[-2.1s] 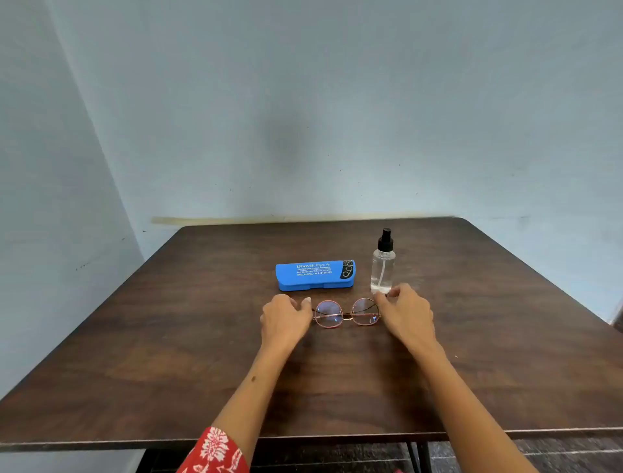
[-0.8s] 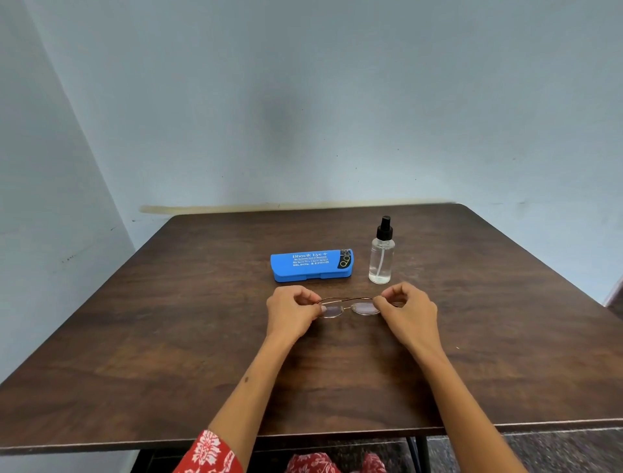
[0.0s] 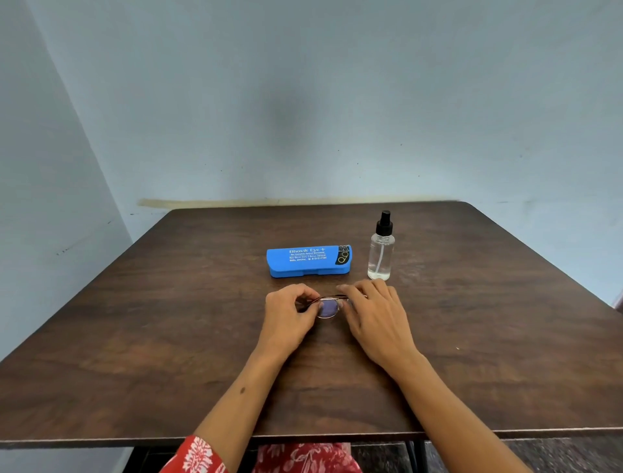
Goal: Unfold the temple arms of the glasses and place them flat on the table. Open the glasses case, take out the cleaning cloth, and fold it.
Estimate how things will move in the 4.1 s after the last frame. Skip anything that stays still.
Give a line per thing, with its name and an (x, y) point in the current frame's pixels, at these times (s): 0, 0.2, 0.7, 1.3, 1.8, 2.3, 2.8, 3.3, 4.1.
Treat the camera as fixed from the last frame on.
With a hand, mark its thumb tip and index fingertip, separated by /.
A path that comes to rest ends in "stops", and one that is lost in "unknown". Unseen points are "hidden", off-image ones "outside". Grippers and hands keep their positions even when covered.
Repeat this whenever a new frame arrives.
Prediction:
metal-framed glasses: (340, 304) (341, 306) (350, 309) (352, 307) (358, 309) stops
blue glasses case: (310, 260) (310, 260) (310, 260) (310, 260) (310, 260) (310, 260) (310, 260) (310, 260) (284, 266)
left hand: (322, 303)/(323, 296) (323, 304)/(324, 296) (330, 304)/(328, 299) (325, 311)/(328, 304) (328, 296)/(328, 294) (324, 294)/(323, 291) (290, 289)/(269, 256) (282, 285)/(258, 248) (267, 283)/(250, 251)
right hand: (344, 301)/(342, 292) (346, 298)/(346, 297) (390, 277)/(386, 278) (402, 273)/(399, 267) (410, 271)/(408, 264) (411, 271)/(408, 266) (394, 273)/(422, 248) (286, 266)/(289, 236) (276, 270)/(276, 257)

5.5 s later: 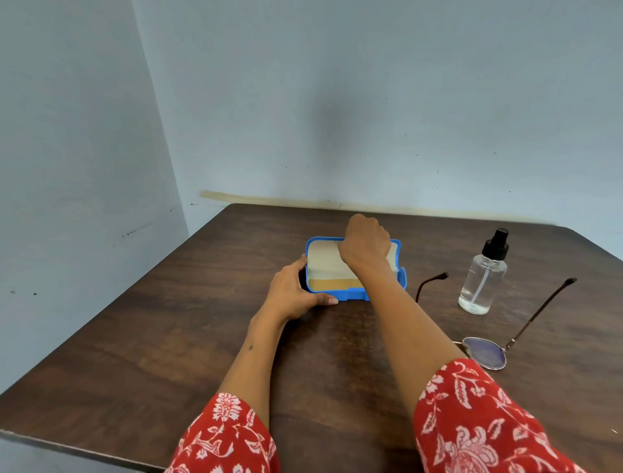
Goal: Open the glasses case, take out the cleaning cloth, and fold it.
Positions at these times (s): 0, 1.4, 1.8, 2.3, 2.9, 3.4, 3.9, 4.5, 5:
yellow cleaning cloth: (336, 284) (333, 281) (348, 252) (376, 273) (411, 368) (411, 419) (400, 418) (405, 424) (395, 410)
left hand: (337, 301)/(307, 252) (329, 296)/(300, 249) (327, 295)/(300, 250) (320, 300)/(291, 243) (437, 395)/(435, 374) (423, 397)/(422, 377) (402, 391)/(406, 378) (405, 417)/(400, 384) (389, 419)/(393, 383)
right hand: (352, 244)/(350, 236) (373, 272)/(376, 264) (370, 228)/(369, 222) (384, 218)/(386, 214) (402, 285)/(410, 282) (438, 374)/(420, 422) (412, 382)/(405, 385) (420, 383)/(399, 377) (407, 424)/(415, 378)

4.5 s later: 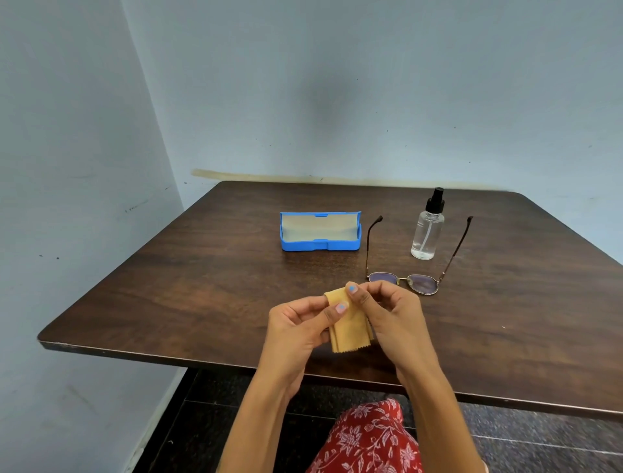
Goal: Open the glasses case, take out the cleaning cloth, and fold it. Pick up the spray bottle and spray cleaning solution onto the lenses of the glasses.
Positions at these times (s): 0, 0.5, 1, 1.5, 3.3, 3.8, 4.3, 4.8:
clear spray bottle with black nozzle: (428, 226) (428, 226) (428, 226) (428, 226) hidden hidden (460, 279) (451, 269)
left hand: (344, 310)/(345, 295) (338, 319)/(342, 297) (343, 321)/(341, 302) (345, 319)/(347, 311) unknown
right hand: (352, 285)/(344, 290) (349, 320)/(357, 292) (366, 319)/(356, 316) (351, 318)/(348, 313) unknown

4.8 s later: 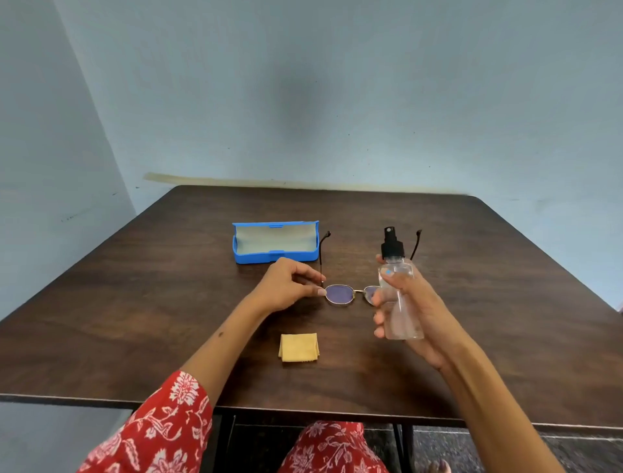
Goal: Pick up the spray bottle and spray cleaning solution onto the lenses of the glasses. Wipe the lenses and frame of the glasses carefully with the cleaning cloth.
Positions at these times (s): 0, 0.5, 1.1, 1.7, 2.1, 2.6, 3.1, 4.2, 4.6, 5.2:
metal-framed glasses: (359, 292) (358, 285) (330, 249) (332, 244) (332, 244) (322, 237) (319, 236) (316, 240) (316, 248) (317, 255)
yellow cleaning cloth: (299, 347) (299, 347) (299, 347) (299, 347) (299, 347) (299, 347) (299, 347) (299, 347) (298, 349) (328, 246)
clear spray bottle with black nozzle: (398, 286) (382, 274) (341, 266) (341, 265) (339, 264) (362, 260) (367, 256) (387, 238) stops
left hand: (326, 293)/(326, 279) (327, 278)/(328, 275) (306, 249)/(303, 246) (307, 246)/(304, 240) (305, 246)/(302, 239) (293, 238)/(292, 236) (290, 235)/(288, 232) (288, 237)/(285, 233) (289, 246)/(286, 241) (293, 254)/(290, 252)
right hand: (380, 277)/(373, 266) (364, 275)/(375, 216) (333, 268)/(318, 223) (337, 268)/(326, 229) (335, 270)/(321, 228) (357, 266)/(347, 220) (359, 260)/(360, 211) (372, 246)/(406, 228) (281, 357)/(294, 327) (325, 250)/(317, 240)

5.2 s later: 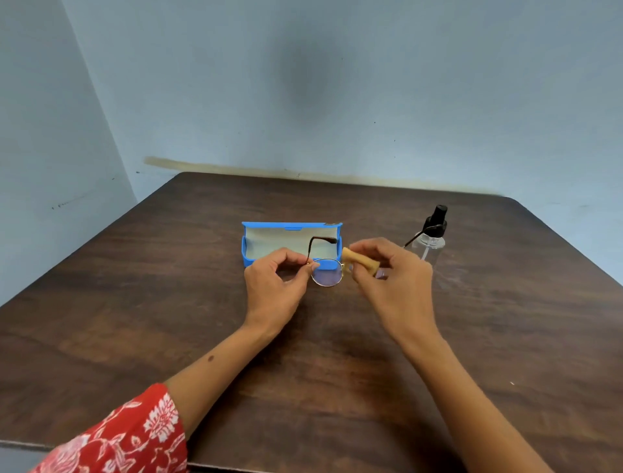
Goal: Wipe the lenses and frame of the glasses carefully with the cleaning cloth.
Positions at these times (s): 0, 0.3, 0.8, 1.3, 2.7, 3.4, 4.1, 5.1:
yellow cleaning cloth: (360, 260) (325, 276) (320, 275) (326, 274) (322, 271) (311, 279) (311, 280) (316, 279)
right hand: (354, 263)/(346, 251) (334, 276)/(327, 276) (328, 289)/(321, 275) (333, 287)/(327, 275) (330, 294)/(321, 276) (324, 298)/(315, 284) (322, 301)/(314, 287) (329, 298)/(319, 285)

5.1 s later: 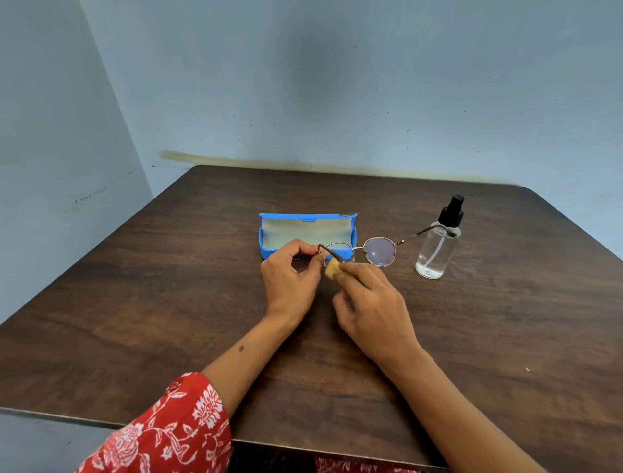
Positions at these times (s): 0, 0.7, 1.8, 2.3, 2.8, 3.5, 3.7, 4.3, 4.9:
metal-framed glasses: (359, 249) (359, 248) (360, 250) (361, 252) (361, 252) (363, 254) (366, 254) (370, 257) (369, 258)
yellow cleaning cloth: (333, 268) (340, 264) (333, 268) (330, 267) (337, 264) (331, 268) (341, 257) (342, 256) (336, 264)
right hand: (346, 287)/(336, 273) (349, 282)/(343, 271) (345, 285)/(338, 274) (342, 289)/(331, 273) (347, 285)/(340, 269) (345, 288)/(332, 267) (355, 275)/(345, 258) (357, 273)/(346, 256) (354, 278)/(342, 260)

